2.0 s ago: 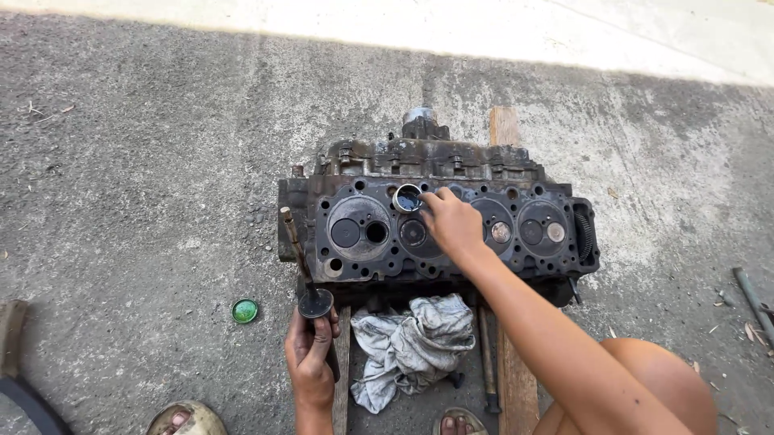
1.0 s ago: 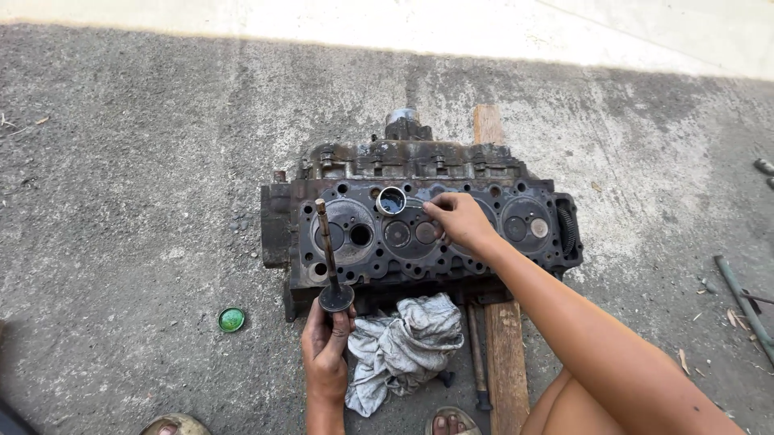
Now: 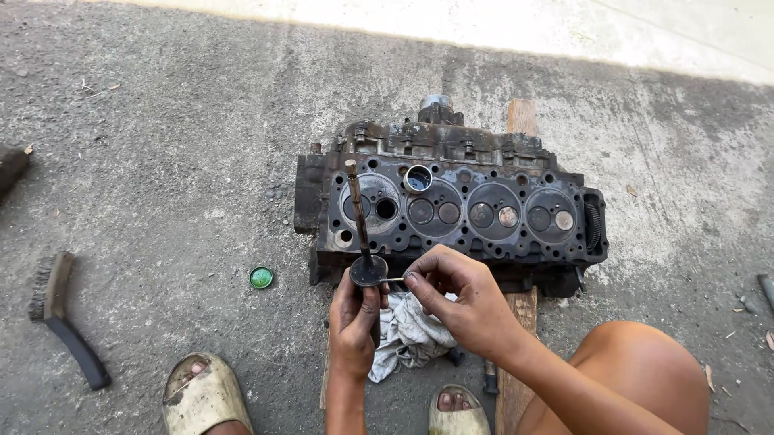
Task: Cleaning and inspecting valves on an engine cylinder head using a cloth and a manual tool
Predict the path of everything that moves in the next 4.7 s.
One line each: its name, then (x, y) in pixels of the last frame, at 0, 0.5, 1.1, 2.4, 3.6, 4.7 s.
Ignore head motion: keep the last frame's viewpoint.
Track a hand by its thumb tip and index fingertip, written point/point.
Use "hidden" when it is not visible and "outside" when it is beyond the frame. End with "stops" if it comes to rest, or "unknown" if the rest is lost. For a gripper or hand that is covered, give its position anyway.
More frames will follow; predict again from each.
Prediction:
engine valve on a wooden-handled lapping tool: (368, 269) (365, 255) (367, 253) (364, 251) (360, 242) (364, 229)
thin applicator stick: (394, 280) (388, 265) (388, 260) (392, 249) hidden (428, 176)
left hand: (372, 287)/(383, 273) (371, 271)/(381, 261) (372, 268)/(382, 257) (370, 266)/(383, 257) (358, 253)/(374, 246) (361, 235)/(372, 229)
right hand: (411, 285)/(410, 288) (404, 271)/(405, 275) (404, 266)/(403, 268) (404, 257)/(404, 259) (423, 221)/(425, 224) (438, 174)/(442, 180)

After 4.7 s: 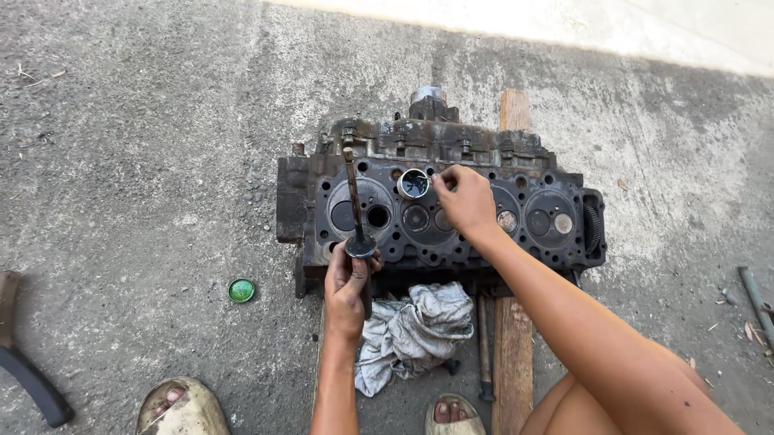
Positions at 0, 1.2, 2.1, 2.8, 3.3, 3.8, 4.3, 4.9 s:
engine valve on a wooden-handled lapping tool: (360, 245) (360, 247) (361, 252) (353, 250) (358, 258) (359, 258) (360, 265) (357, 264)
thin applicator stick: (426, 180) (388, 250) (386, 257) (420, 198) (419, 183) (434, 188) (391, 272) (387, 269)
left hand: (358, 254)/(369, 244) (356, 258)/(370, 246) (355, 262)/(374, 251) (342, 261)/(363, 256) (345, 265)/(366, 265) (351, 271)/(373, 259) (349, 279)/(372, 267) (346, 279)/(370, 267)
right hand: (437, 178)/(440, 184) (406, 256)/(401, 257) (402, 261)/(399, 263) (431, 202)/(439, 201) (426, 185)/(428, 186) (439, 202)/(436, 208) (410, 275)/(407, 273) (402, 274)/(401, 273)

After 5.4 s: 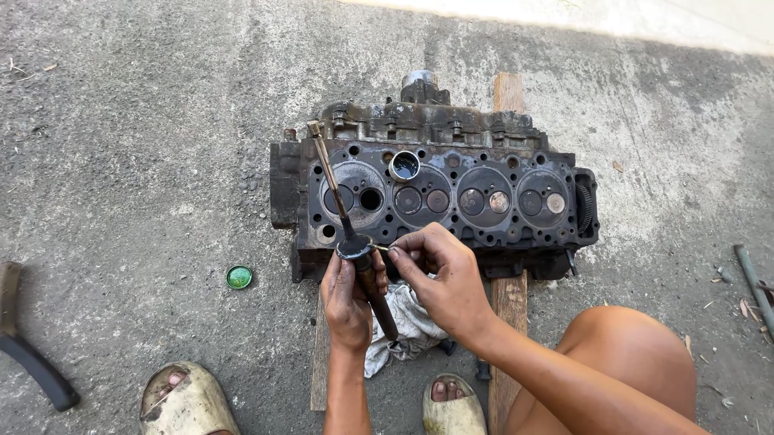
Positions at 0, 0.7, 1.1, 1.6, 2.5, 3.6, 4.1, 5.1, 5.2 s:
engine valve on a wooden-handled lapping tool: (354, 247) (351, 251) (355, 248) (355, 249) (355, 256) (352, 265) (349, 262) (361, 261) (360, 262)
thin applicator stick: (381, 248) (419, 167) (413, 167) (406, 189) (384, 257) (381, 257) (387, 257) (398, 257) (393, 266)
left hand: (345, 259)/(369, 248) (345, 258)/(367, 254) (348, 255)/(364, 251) (348, 257)/(370, 251) (349, 262)/(370, 257) (342, 268)/(370, 265) (342, 282)/(352, 266) (365, 276)/(382, 263) (364, 278)/(379, 260)
right hand: (392, 253)/(392, 251) (426, 169)/(433, 171) (418, 169)/(425, 174) (432, 186)/(431, 192) (402, 268)/(404, 267) (398, 269)/(399, 264) (423, 178)/(430, 176) (417, 267)/(417, 268) (413, 275)/(413, 278)

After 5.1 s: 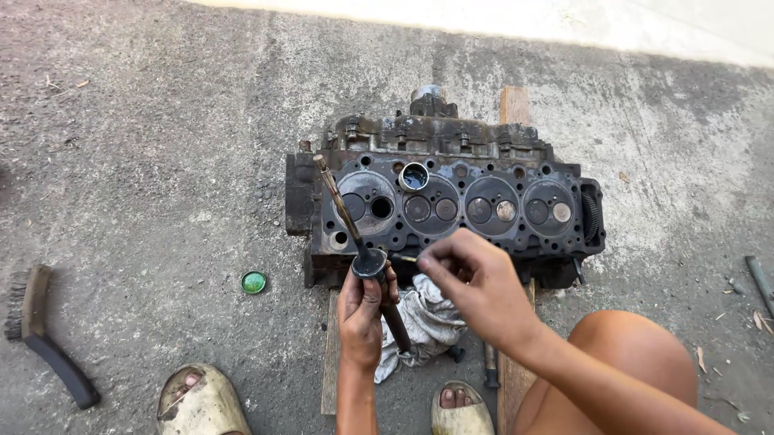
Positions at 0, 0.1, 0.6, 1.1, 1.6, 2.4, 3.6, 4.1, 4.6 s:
engine valve on a wooden-handled lapping tool: (369, 262) (368, 263) (369, 261) (369, 261) (368, 262) (366, 262) (415, 250) (428, 257) (423, 244)
thin applicator stick: (405, 257) (400, 266) (392, 273) (395, 255) (395, 261) (421, 208) hidden hidden hidden
left hand: (373, 276)/(389, 264) (372, 278)/(386, 261) (375, 277)/(389, 262) (375, 277)/(387, 263) (372, 278)/(383, 261) (376, 275)/(379, 265) (408, 250)/(428, 249) (415, 251)/(437, 254) (404, 233)/(429, 235)
right hand: (424, 267)/(423, 268) (419, 274)/(419, 277) (407, 281)/(409, 280) (414, 267)/(414, 266) (409, 270)/(411, 269) (437, 210)/(437, 207) (479, 347)/(450, 329) (496, 342)/(475, 320) (467, 280)/(452, 277)

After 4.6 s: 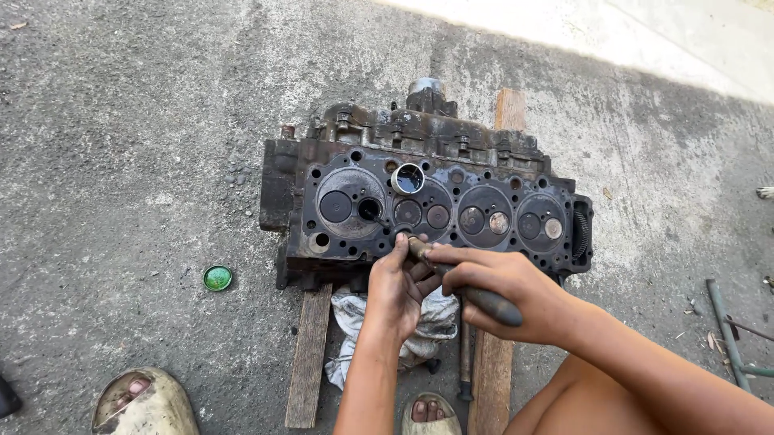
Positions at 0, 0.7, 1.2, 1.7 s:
engine valve on a wooden-handled lapping tool: (417, 248) (388, 197) stops
small open tin of grinding paste: (408, 179) (408, 179) (408, 179) (427, 160)
left hand: (398, 234)/(424, 238) (401, 262)/(419, 261) (375, 274)/(390, 265) (364, 282)/(374, 276)
right hand: (468, 298)/(453, 293) (399, 197)/(398, 190) (433, 190)/(433, 144) (422, 176)/(430, 145)

